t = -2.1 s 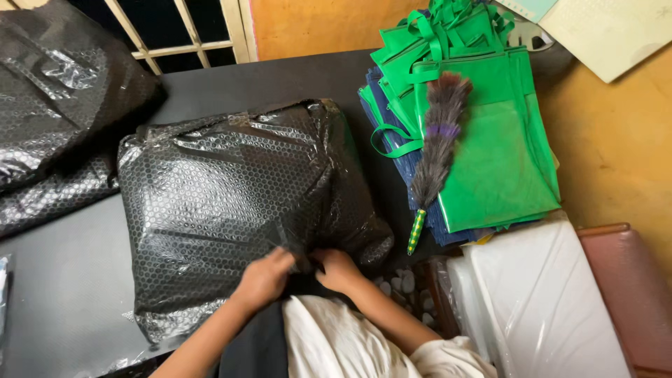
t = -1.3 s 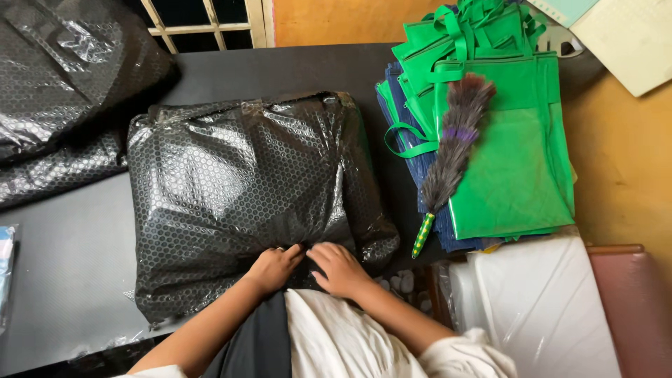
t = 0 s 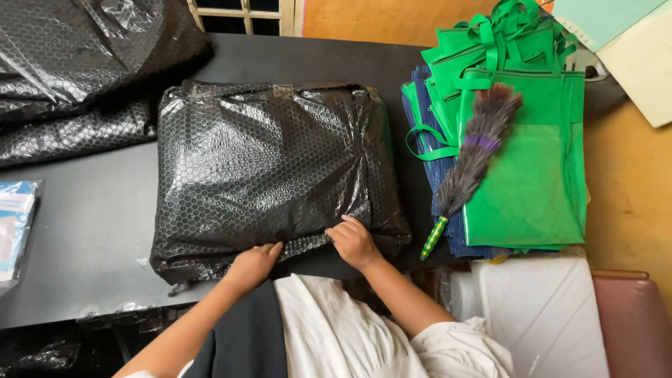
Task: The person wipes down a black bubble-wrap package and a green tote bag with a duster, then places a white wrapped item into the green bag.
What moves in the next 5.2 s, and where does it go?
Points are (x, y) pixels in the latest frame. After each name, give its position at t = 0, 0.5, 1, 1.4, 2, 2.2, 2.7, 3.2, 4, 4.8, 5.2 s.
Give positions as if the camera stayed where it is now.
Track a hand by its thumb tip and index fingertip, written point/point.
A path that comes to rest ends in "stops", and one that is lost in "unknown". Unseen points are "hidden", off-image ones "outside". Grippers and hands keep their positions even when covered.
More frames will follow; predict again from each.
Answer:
black bubble-wrap package: (275, 178) (273, 172) (276, 170) (275, 167) (278, 165) (273, 168) (273, 165) (274, 170) (282, 173) stops
strip of clear tape: hidden hidden hidden hidden hidden (103, 328) (96, 327) hidden hidden (303, 220) (304, 226)
left hand: (272, 258)/(279, 244) (270, 241)/(274, 233) (280, 220)/(274, 216) (280, 217)/(274, 214) (118, 292)/(100, 288) (77, 341)/(70, 353) (91, 338)/(89, 339) (90, 321)/(91, 323) (293, 231)/(297, 211) (292, 243)/(303, 218) (293, 247)/(299, 222)
right hand: (329, 232)/(326, 231) (330, 225)/(330, 222) (331, 237)/(330, 238) (323, 238)/(314, 223) (327, 232)/(314, 216) (326, 231)/(314, 216) (323, 232)/(312, 217) (325, 235)/(312, 220) (330, 231)/(315, 218) (329, 233)/(314, 221) (320, 243)/(312, 220)

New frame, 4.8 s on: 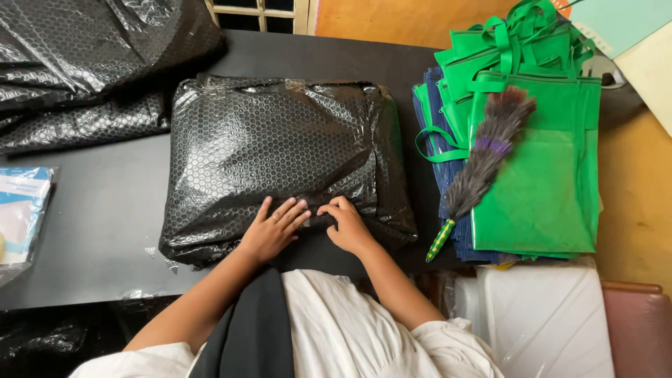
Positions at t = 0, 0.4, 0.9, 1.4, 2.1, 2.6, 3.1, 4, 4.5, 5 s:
left hand: (297, 236)/(309, 212) (297, 240)/(304, 215) (191, 265)/(168, 262) (194, 254)/(185, 247) (209, 250)/(213, 239) (205, 238)/(202, 228) (202, 222)/(186, 215) (100, 299)/(85, 307) (127, 318)/(124, 322) (127, 311)/(125, 313)
right hand: (334, 228)/(320, 216) (325, 237)/(318, 215) (259, 277)/(238, 260) (230, 247)/(213, 239) (227, 253)/(222, 257) (228, 229)/(222, 223) (208, 224)/(223, 206) (226, 236)/(201, 223) stops

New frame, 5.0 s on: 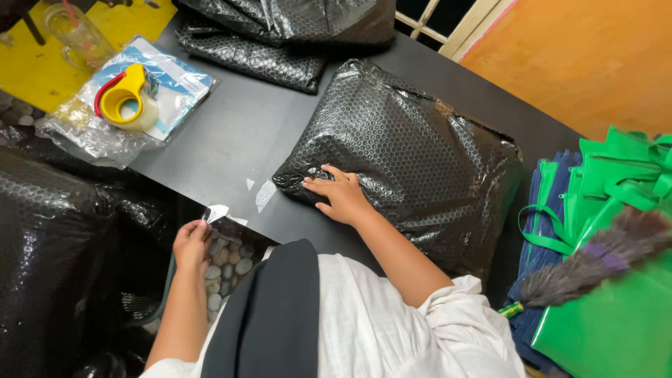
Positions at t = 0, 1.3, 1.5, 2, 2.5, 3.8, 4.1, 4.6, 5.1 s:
left hand: (204, 220)/(201, 220) (290, 186)/(292, 165) (290, 181)/(295, 146) (299, 188)/(299, 163) (304, 196)/(281, 139) (426, 282)/(423, 284) (443, 271)/(447, 264) (462, 263)/(465, 258) (450, 256)/(448, 250)
right hand: (320, 206)/(305, 185) (320, 206)/(307, 186) (320, 205)/(308, 186) (323, 203)/(313, 190) (487, 280)/(498, 272) (437, 293)/(443, 272) (447, 276)/(449, 278) (444, 264)/(446, 273) (479, 261)/(486, 261)

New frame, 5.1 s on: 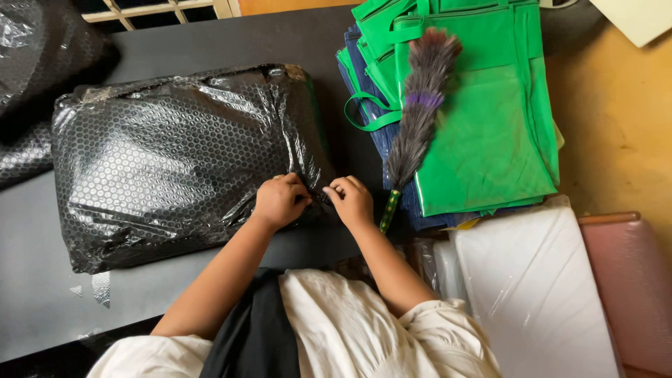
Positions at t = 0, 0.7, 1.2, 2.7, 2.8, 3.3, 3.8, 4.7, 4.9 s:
black bubble-wrap package: (191, 166) (194, 163) (214, 157) (192, 161) (192, 160) (194, 159) (193, 162) (210, 161) (210, 161)
feather duster with green-yellow handle: (418, 121) (418, 121) (418, 121) (418, 121) (418, 121) (418, 121) (418, 121) (127, 173) (157, 193)
left hand: (308, 203)/(304, 199) (217, 229)/(218, 208) (87, 344)/(114, 339) (311, 215)/(308, 195) (308, 215)/(306, 193) (315, 209)/(310, 189) (288, 210)/(274, 181) (111, 230)/(63, 209) (130, 231)/(80, 207)
right hand: (326, 190)/(332, 186) (324, 210)/(313, 200) (326, 203)/(316, 199) (330, 202)/(320, 194) (330, 201)/(320, 193) (328, 202)/(323, 196) (327, 199)/(323, 178) (238, 249)/(219, 233) (242, 245)/(227, 231)

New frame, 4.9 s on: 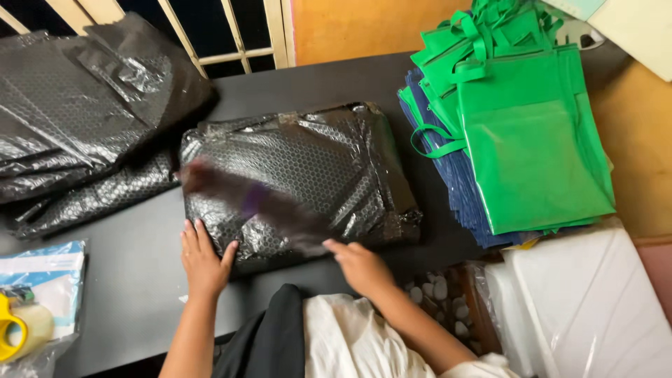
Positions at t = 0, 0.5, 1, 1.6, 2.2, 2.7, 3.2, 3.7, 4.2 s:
black bubble-wrap package: (299, 184) (299, 184) (299, 184) (299, 184) (294, 188) (293, 190) (284, 218) (280, 156) (287, 186)
feather duster with green-yellow handle: (273, 210) (294, 171) (402, 153) (344, 163) (533, 122) stops
left hand: (236, 245)/(197, 224) (237, 243)/(198, 221) (234, 243)/(197, 221) (233, 242)/(195, 222) (212, 243)/(184, 233) (210, 244)/(187, 239) (36, 286)/(99, 260) (213, 198)/(188, 195) (211, 229)/(192, 229)
right hand: (340, 257)/(326, 244) (345, 257)/(335, 238) (407, 229)/(406, 210) (392, 226)/(382, 212) (510, 186)/(520, 169) (404, 200)/(414, 192) (515, 191)/(490, 185) (382, 176)/(404, 165) (402, 201)/(413, 189)

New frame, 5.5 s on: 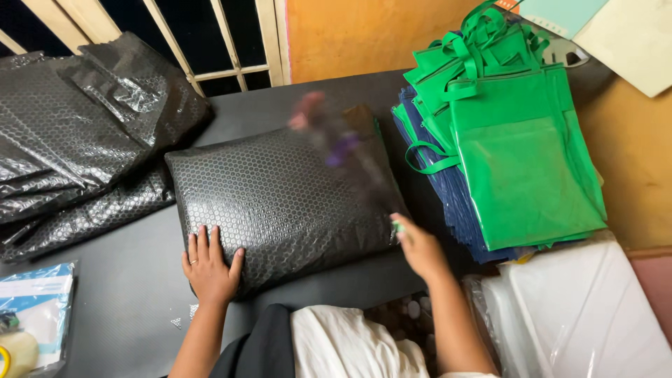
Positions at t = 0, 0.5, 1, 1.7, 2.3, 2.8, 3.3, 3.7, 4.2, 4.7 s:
black bubble-wrap package: (284, 202) (284, 202) (284, 202) (284, 202) (284, 202) (296, 206) (267, 253) outside outside outside
feather duster with green-yellow handle: (355, 166) (260, 238) (400, 154) (397, 156) (535, 134) (536, 138) hidden hidden hidden hidden
left hand: (243, 252)/(215, 228) (242, 254)/(219, 255) (243, 249)/(216, 227) (241, 251)/(215, 228) (240, 251)/(212, 230) (206, 242)/(194, 255) outside/(182, 374) outside outside outside
right hand: (400, 234)/(395, 215) (352, 275)/(336, 260) (420, 231)/(421, 209) (436, 230)/(436, 211) (509, 202)/(528, 194) (382, 194)/(381, 187) (366, 214)/(367, 195) (122, 353)/(68, 278) outside outside

